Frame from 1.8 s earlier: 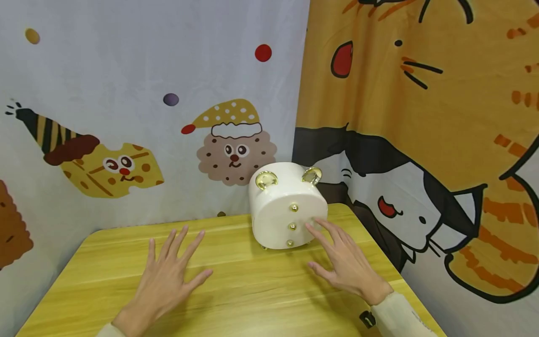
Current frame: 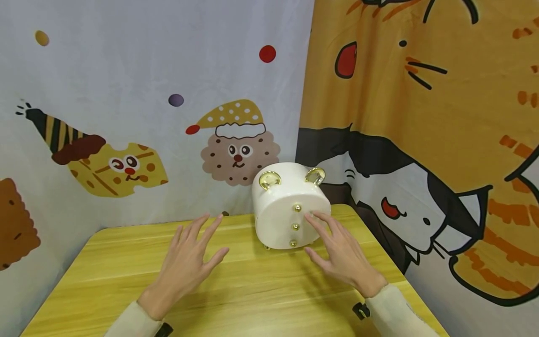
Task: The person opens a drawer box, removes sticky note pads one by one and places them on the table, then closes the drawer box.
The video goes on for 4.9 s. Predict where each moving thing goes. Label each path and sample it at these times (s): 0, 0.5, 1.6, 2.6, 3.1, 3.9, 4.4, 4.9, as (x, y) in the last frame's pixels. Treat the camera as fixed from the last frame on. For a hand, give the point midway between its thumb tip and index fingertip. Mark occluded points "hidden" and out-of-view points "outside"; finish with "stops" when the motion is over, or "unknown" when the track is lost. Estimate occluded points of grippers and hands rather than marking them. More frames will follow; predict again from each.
left hand: (226, 234) (231, 232) (244, 228) (254, 221) (262, 217) (270, 213) (275, 211) (277, 208)
right hand: (308, 233) (308, 229) (305, 223) (301, 219) (300, 217) (299, 213) stops

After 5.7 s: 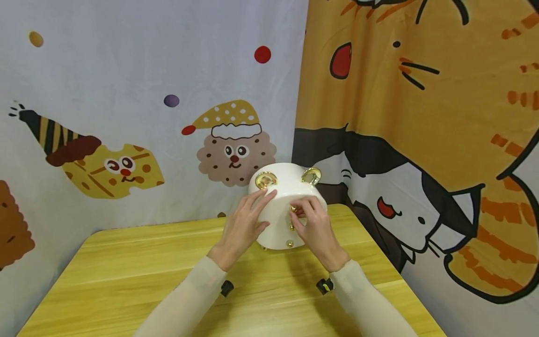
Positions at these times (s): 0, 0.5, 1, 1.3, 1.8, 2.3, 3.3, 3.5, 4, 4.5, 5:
white top drawer with gold knob: (291, 206) (291, 207) (291, 207) (291, 208) (292, 210) (292, 211) (294, 212) (294, 213) (296, 215) stops
right hand: (293, 210) (293, 210) (294, 211) (294, 212) (294, 214) (295, 216) (298, 221) (298, 222) (301, 226) (303, 231) (304, 234)

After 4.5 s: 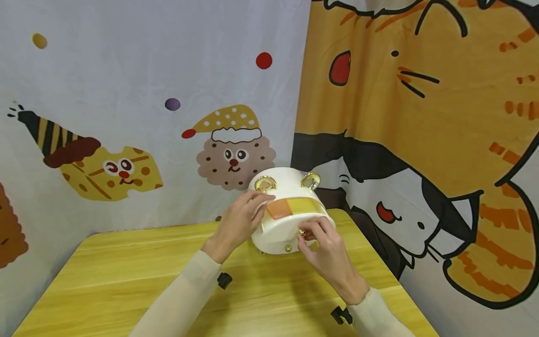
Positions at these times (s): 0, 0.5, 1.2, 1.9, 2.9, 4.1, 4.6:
white top drawer with gold knob: (296, 222) (297, 223) (297, 225) (298, 227) (299, 231) stops
yellow sticky note pad: (302, 206) (303, 209) (305, 213) (306, 216) (308, 221) stops
right hand: (302, 235) (303, 239) (305, 244) (306, 249) (308, 255) (310, 265) (309, 265)

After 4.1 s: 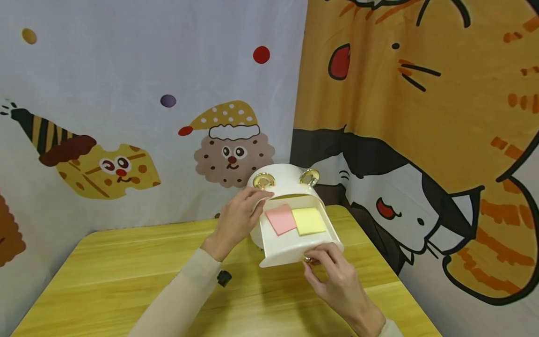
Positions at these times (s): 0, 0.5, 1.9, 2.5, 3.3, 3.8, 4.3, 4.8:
right hand: (309, 262) (308, 262) (318, 249) (320, 234) (311, 219) (307, 223) (302, 228) (302, 229)

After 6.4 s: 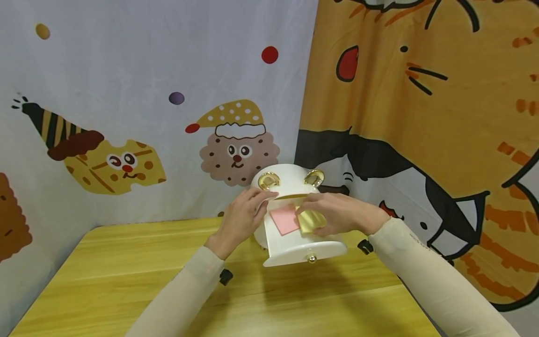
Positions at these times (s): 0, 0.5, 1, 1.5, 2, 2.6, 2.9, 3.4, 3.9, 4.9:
yellow sticky note pad: (312, 220) (314, 217) (315, 215) (315, 216) (313, 220) (308, 227) (305, 229) (301, 232) (292, 249) (267, 279)
right hand: (307, 226) (309, 222) (310, 220) (309, 221) (307, 225) (300, 233) (299, 235) (294, 239) (285, 255) (260, 288)

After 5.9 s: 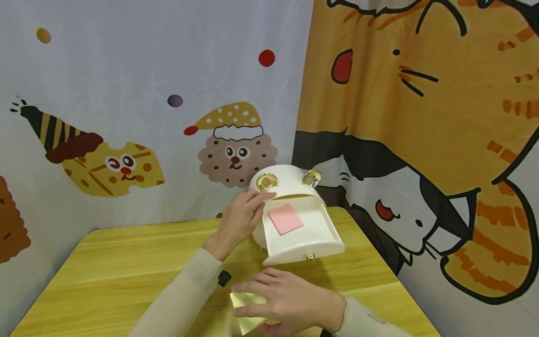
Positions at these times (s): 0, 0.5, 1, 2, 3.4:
yellow sticky note pad: (252, 311) (250, 317) (249, 321) (246, 325) (248, 327)
right hand: (245, 322) (241, 335) (238, 336) outside (241, 322)

